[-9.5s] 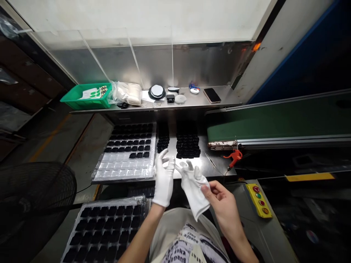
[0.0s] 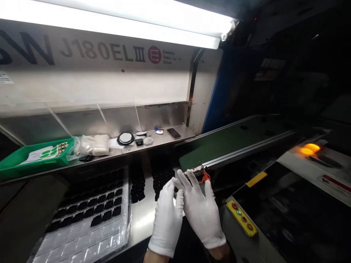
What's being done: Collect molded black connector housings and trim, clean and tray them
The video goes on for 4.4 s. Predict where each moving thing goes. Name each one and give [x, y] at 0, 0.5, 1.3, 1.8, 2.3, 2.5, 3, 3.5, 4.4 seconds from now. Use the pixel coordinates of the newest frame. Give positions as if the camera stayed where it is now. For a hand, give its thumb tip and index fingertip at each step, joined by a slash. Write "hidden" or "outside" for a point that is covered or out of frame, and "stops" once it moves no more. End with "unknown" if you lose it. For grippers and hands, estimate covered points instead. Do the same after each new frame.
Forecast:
black connector housing: hidden hidden hidden [328, 240] [330, 239] [330, 239] [332, 239] [331, 237] [287, 237]
left hand: [180, 191]/[180, 180] [209, 200]/[210, 186] [266, 216]/[273, 211] unknown
right hand: [183, 193]/[177, 180] [209, 201]/[207, 183] [290, 209]/[269, 205] [324, 234]/[327, 237] [314, 227]/[318, 232] [313, 227]/[318, 232] [313, 226]/[317, 231] [312, 225]/[316, 233] [295, 213]/[302, 213]

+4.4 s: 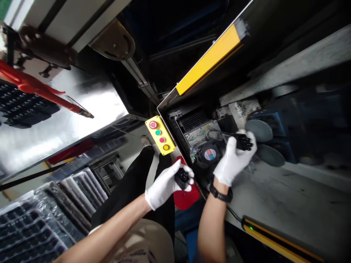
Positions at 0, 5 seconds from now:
black connector housing: [182, 178] [20, 148]
black connector housing: [243, 142] [6, 145]
left hand: [182, 160]/[190, 173] [23, 150]/[14, 144]

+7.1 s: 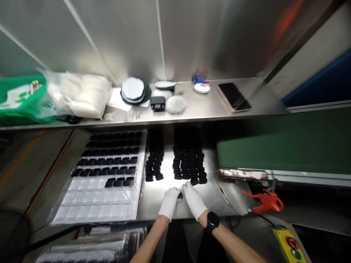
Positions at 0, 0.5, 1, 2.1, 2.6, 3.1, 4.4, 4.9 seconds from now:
left hand: [179, 200]/[182, 197] [181, 207]/[183, 201] [244, 241]/[244, 234] outside unknown

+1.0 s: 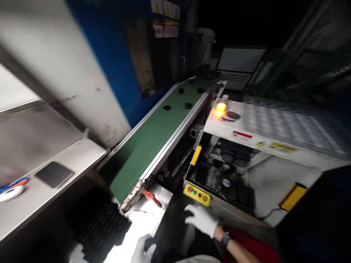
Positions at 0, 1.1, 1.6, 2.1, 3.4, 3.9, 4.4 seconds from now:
left hand: [155, 242]/[155, 236] [228, 171]/[227, 166] unknown

